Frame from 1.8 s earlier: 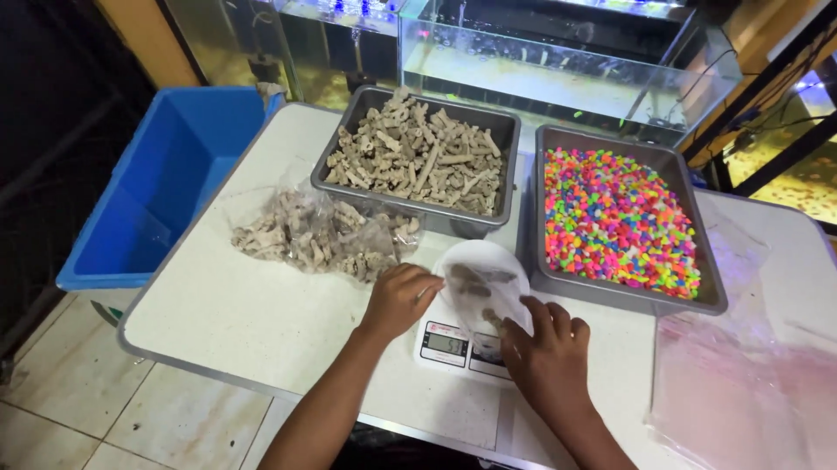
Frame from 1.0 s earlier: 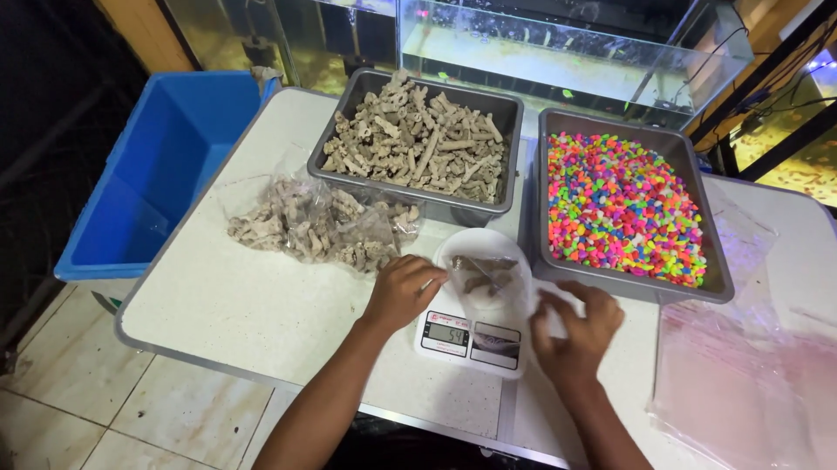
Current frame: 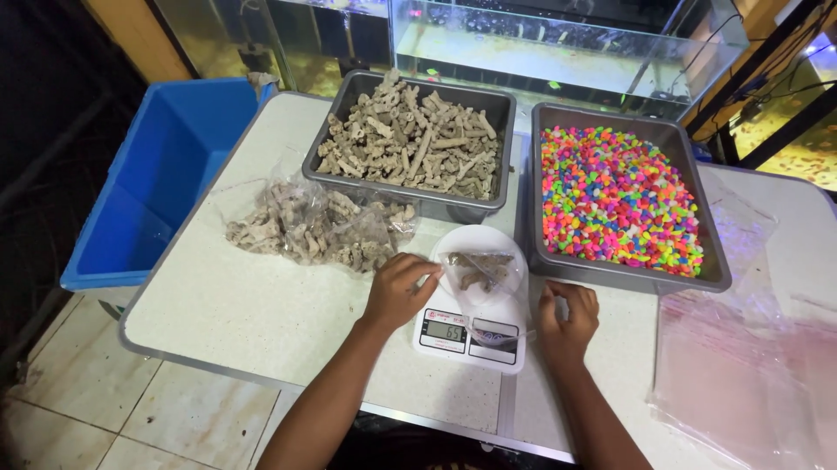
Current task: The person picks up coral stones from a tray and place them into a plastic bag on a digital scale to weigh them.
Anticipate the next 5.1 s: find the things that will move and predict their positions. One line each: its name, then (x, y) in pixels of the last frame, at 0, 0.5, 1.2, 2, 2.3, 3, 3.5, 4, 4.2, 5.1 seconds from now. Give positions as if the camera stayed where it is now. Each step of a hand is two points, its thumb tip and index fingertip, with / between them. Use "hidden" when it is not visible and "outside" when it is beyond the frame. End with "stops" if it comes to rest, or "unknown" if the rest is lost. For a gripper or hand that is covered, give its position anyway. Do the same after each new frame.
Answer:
short beige coral stick: hidden hidden hidden hidden (421, 159) (507, 354) (498, 339) (482, 298) stops
left hand: (439, 273)/(444, 268) (441, 274)/(445, 269) (433, 217)/(436, 210) (406, 159)/(411, 151) (416, 166)/(423, 164) (489, 356)/(494, 359) (491, 357)/(485, 349) (451, 322)/(448, 318) (448, 321)/(446, 318) (443, 266)/(447, 260)
right hand: (551, 291)/(549, 285) (546, 291)/(542, 285) (545, 296)/(544, 290) (547, 295)/(546, 289) (549, 295)/(549, 289) (514, 372)/(523, 354) (517, 348)/(516, 342) (496, 311)/(485, 307) (491, 313)/(478, 302) (576, 298)/(572, 286)

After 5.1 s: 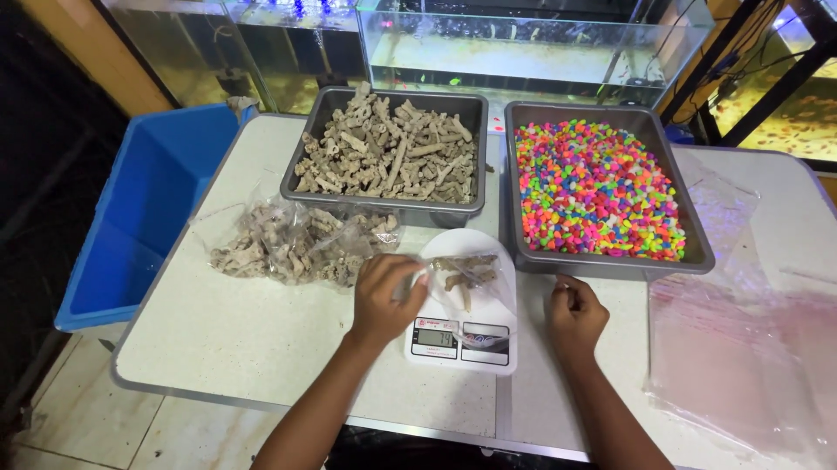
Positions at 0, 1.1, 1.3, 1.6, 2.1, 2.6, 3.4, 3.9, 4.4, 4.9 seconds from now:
small pale coral fragment: hidden hidden hidden hidden hidden hidden (475, 359) (478, 358) (470, 313) hidden
left hand: (422, 272)/(425, 266) (413, 195)/(412, 192) (426, 194)/(417, 195) (423, 184)/(416, 195) (421, 189)/(413, 194) (423, 178)/(418, 190) (477, 355)/(473, 345) (472, 357)/(467, 343) (422, 323)/(423, 318) (422, 325)/(424, 320)
right hand: (562, 290)/(557, 279) (560, 294)/(553, 283) (559, 295)/(553, 283) (558, 294)/(553, 281) (559, 294)/(553, 282) (559, 297)/(553, 284) (485, 383)/(489, 367) (487, 371)/(489, 356) (479, 325)/(475, 323) (474, 317)/(461, 299)

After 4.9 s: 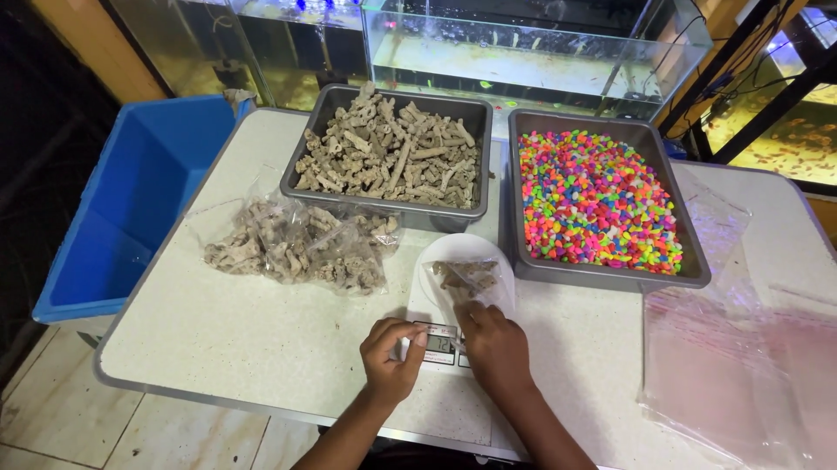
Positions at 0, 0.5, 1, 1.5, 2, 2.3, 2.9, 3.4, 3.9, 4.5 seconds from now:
left hand: (423, 333)/(425, 328) (423, 334)/(424, 329) (436, 332)/(435, 322) (448, 292)/(451, 295) (439, 240)/(436, 238) (454, 298)/(455, 266) (447, 275)/(453, 264) (428, 332)/(447, 264) (454, 322)/(452, 294) (457, 284)/(461, 283)
right hand: (474, 325)/(461, 307) (482, 336)/(469, 317) (540, 327)/(537, 307) (512, 306)/(504, 304) (516, 257)/(517, 260) (497, 286)/(500, 281) (490, 286)/(493, 276) (511, 300)/(510, 282) (532, 288)/(524, 281) (511, 315)/(514, 307)

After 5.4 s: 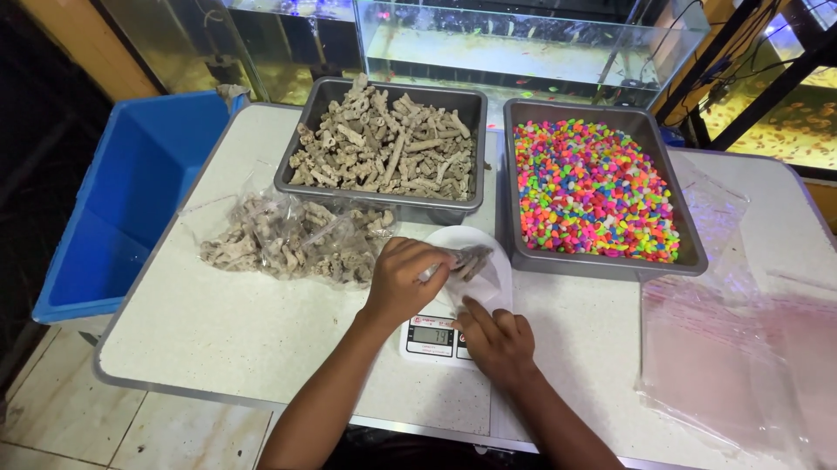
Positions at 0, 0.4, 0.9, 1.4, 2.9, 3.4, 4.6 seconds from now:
left hand: (451, 260)/(454, 263) (453, 264)/(456, 266) (466, 291)/(458, 255) (428, 277)/(422, 253) (424, 253)/(425, 255) stops
right hand: (456, 319)/(463, 314) (453, 347)/(467, 301) (465, 353)/(475, 311) (592, 285)/(575, 282) (455, 172)/(444, 159) (449, 165)/(445, 167) (497, 279)/(507, 293)

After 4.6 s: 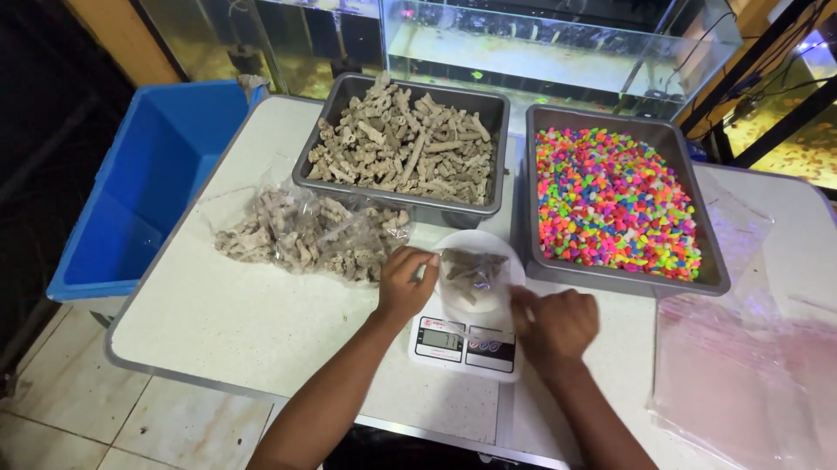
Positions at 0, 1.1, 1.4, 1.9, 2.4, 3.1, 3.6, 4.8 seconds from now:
knobbly pale coral stick: hidden hidden hidden hidden hidden (452, 178) (437, 282) (487, 346)
left hand: (435, 256)/(436, 261) (435, 258)/(436, 262) (435, 258)/(437, 262) (439, 254)/(440, 257) (452, 184)/(455, 180) (444, 180)/(450, 170) (418, 283)/(423, 279) (445, 349)/(446, 338)
right hand: (514, 288)/(524, 303) (546, 279)/(547, 284) (545, 281)/(544, 286) (545, 280)/(544, 285) (548, 280)/(546, 288) (548, 280)/(546, 289) (534, 313)/(533, 310) (488, 356)/(502, 351)

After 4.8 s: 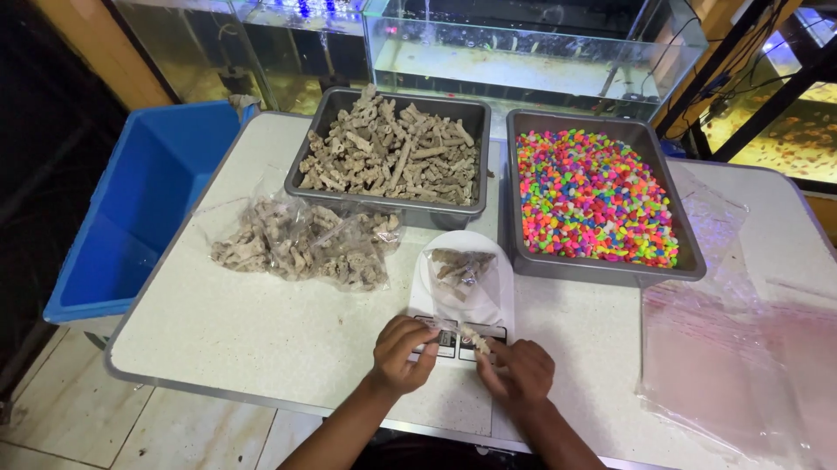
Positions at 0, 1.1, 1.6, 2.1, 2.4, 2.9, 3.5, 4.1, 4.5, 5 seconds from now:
clear plastic bag of coral: (463, 274) (463, 274) (463, 274) (463, 274) (460, 276) (462, 272) (458, 263) (454, 257) (455, 254) (458, 267)
knobbly pale coral stick: (475, 339) (469, 296) (469, 296) (469, 296) (469, 296) (469, 296) hidden hidden hidden hidden
left hand: (434, 343)/(435, 333) (424, 334)/(428, 332) (397, 314)/(400, 314) (410, 239)/(412, 242) (425, 258)/(427, 259) stops
right hand: (476, 349)/(488, 343) (519, 299)/(528, 305) (565, 292)/(553, 289) (549, 296)/(543, 289) (543, 296)/(541, 288) (531, 291)/(529, 287) (471, 187)/(474, 187) (448, 187)/(448, 181) (454, 205)/(461, 207) (505, 249)/(507, 240)

